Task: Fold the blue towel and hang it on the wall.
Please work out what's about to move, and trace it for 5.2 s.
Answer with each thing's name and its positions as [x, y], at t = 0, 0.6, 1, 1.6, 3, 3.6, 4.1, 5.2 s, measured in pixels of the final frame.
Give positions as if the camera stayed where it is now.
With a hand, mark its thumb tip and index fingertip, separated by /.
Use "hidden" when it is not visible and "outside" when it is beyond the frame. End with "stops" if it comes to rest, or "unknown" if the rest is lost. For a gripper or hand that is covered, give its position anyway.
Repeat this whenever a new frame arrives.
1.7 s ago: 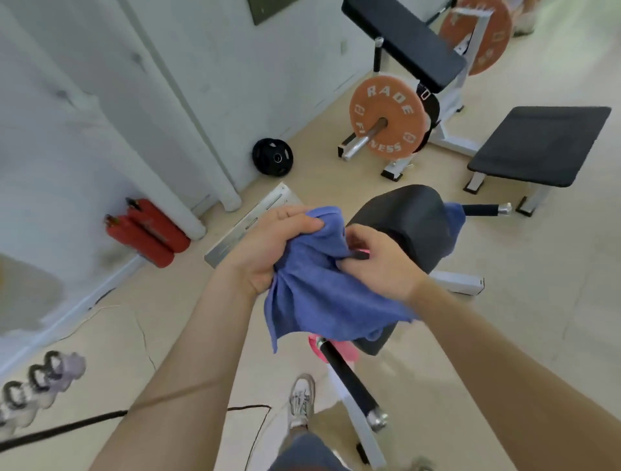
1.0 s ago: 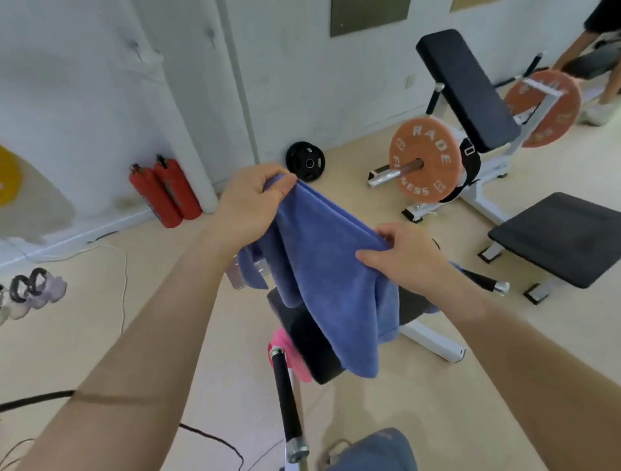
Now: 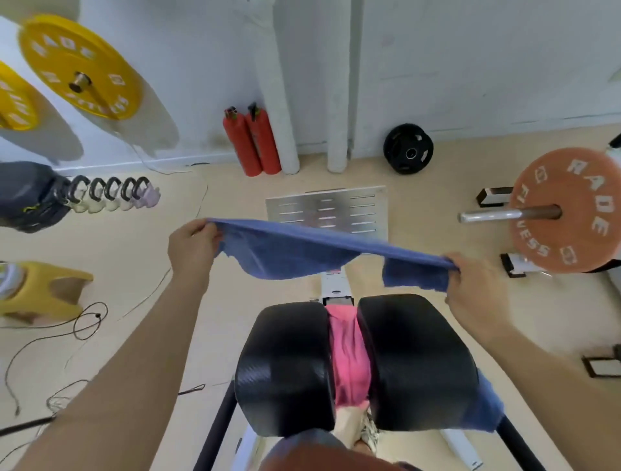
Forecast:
blue towel: [325, 248] [345, 319] [338, 319] [302, 242] [245, 283] [239, 280] [234, 278] [241, 229]
left hand: [214, 231]/[224, 228] [248, 329]/[239, 346] [250, 315]/[251, 316] [308, 255]/[300, 204] [262, 198]/[268, 204] [251, 194]/[248, 178] [251, 196]/[243, 178] [168, 116]/[157, 109]
right hand: [452, 272]/[442, 277] [448, 341]/[436, 340] [451, 367]/[445, 354] [290, 223]/[294, 221] [274, 207]/[273, 172] [257, 199]/[238, 183] [253, 187]/[244, 183] [345, 237]/[329, 232]

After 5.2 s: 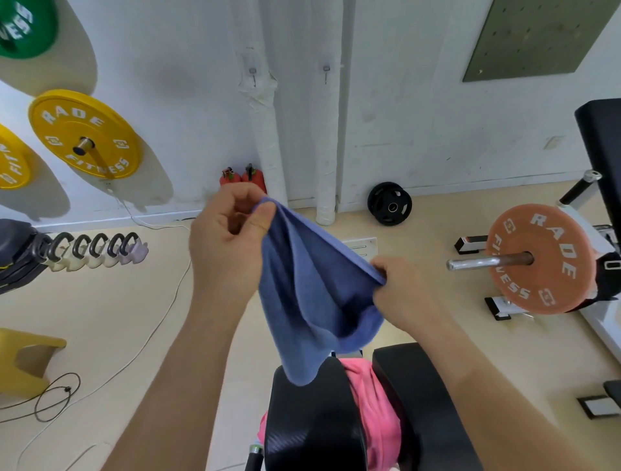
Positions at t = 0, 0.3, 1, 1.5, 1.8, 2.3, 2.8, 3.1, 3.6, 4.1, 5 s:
blue towel: [312, 291] [319, 288] [271, 279] [285, 268] [296, 272] [336, 261] [364, 387] [365, 402] [383, 406] [387, 426] [391, 399]
left hand: [267, 202]/[271, 200] [231, 229]/[231, 225] [268, 232]/[272, 226] [273, 209]/[273, 202] [243, 213]/[243, 205] [266, 244]/[272, 237] [300, 419]/[312, 406] [301, 444]/[297, 421] [311, 446]/[316, 433] outside [376, 360]/[387, 355]
right hand: [388, 293]/[378, 289] [416, 285]/[410, 285] [379, 312]/[373, 312] [299, 280]/[299, 267] [376, 290]/[378, 296] [426, 236]/[409, 234] [453, 423]/[450, 432] [445, 426]/[446, 441] [465, 421]/[465, 400] [470, 456]/[459, 445] [390, 359]/[376, 343]

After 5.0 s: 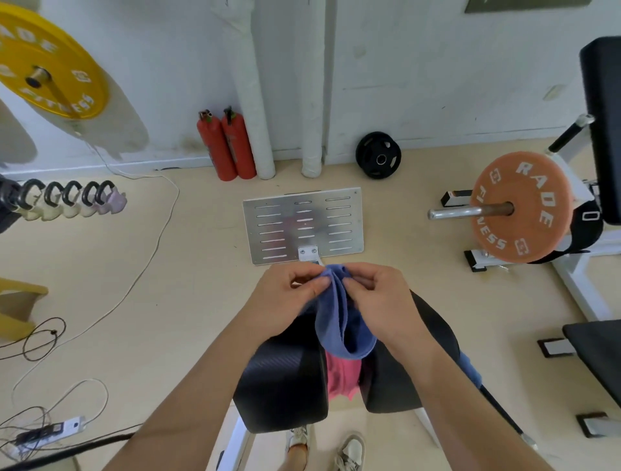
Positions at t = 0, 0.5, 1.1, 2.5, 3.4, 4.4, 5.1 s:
blue towel: [340, 316] [308, 255] [298, 223] [284, 207] [275, 330] [272, 355] [276, 354]
left hand: [327, 279]/[338, 273] [307, 206]/[318, 199] [292, 173]/[293, 165] [253, 180]/[254, 167] [228, 389]/[246, 372] [241, 307]/[242, 313] [247, 312]/[238, 312]
right hand: [343, 279]/[330, 265] [315, 205]/[318, 209] [324, 194]/[318, 175] [337, 202]/[336, 188] [314, 372]/[298, 361] [291, 320]/[293, 312] [291, 320]/[303, 324]

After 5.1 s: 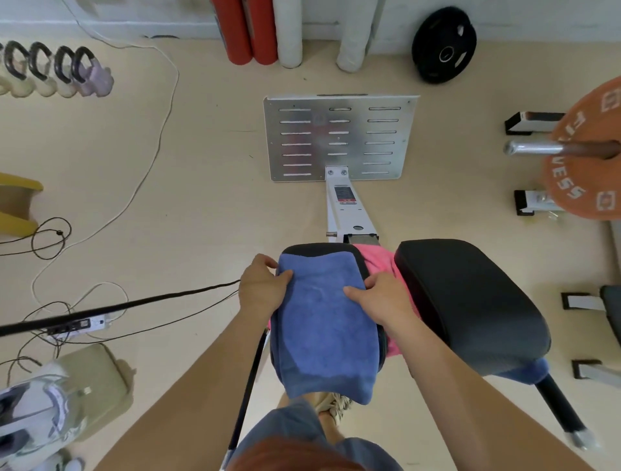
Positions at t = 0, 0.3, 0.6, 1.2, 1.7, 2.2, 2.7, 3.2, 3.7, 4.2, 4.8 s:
blue towel: [326, 325] [325, 327] [326, 335] [339, 399] [330, 407] [330, 403] outside hidden hidden hidden hidden
left hand: [288, 268]/[276, 266] [284, 323]/[268, 339] [304, 377]/[287, 385] outside/[368, 461] [335, 455]/[330, 469] [333, 450]/[334, 464] outside unknown
right hand: [346, 288]/[362, 297] [374, 340]/[389, 352] [358, 375]/[370, 380] [373, 452]/[367, 447] [372, 402]/[361, 402] [347, 380]/[349, 376] outside/[476, 427] unknown

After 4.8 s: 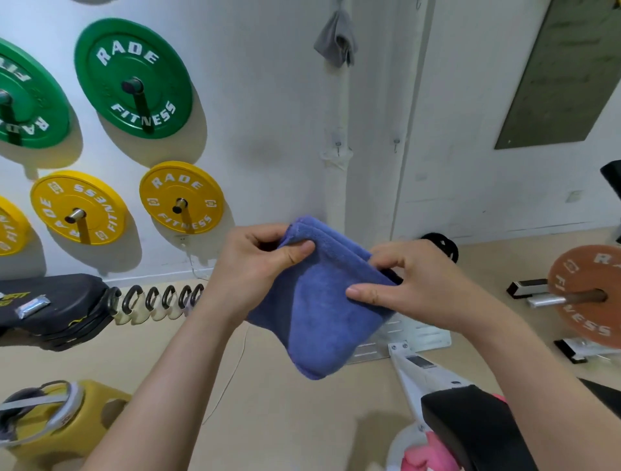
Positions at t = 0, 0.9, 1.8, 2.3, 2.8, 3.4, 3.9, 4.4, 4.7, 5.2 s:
blue towel: [322, 296] [326, 152] [378, 103] [357, 54] outside outside outside stops
left hand: [312, 239]/[317, 234] [311, 132]/[314, 126] [381, 70]/[386, 75] [363, 18]/[368, 6] outside outside outside outside outside [381, 69]/[392, 71]
right hand: [347, 288]/[366, 290] [342, 153]/[342, 151] [372, 77]/[370, 84] [364, 15]/[364, 14] outside outside outside outside outside [393, 58]/[389, 55]

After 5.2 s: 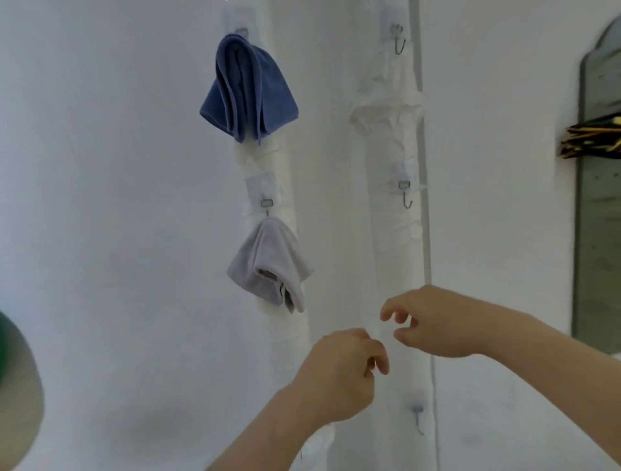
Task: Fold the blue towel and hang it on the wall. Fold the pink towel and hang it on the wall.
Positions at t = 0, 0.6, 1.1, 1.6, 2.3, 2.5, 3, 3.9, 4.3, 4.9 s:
left hand: [360, 356]/[390, 358] outside unknown
right hand: [388, 327]/[374, 312] outside unknown

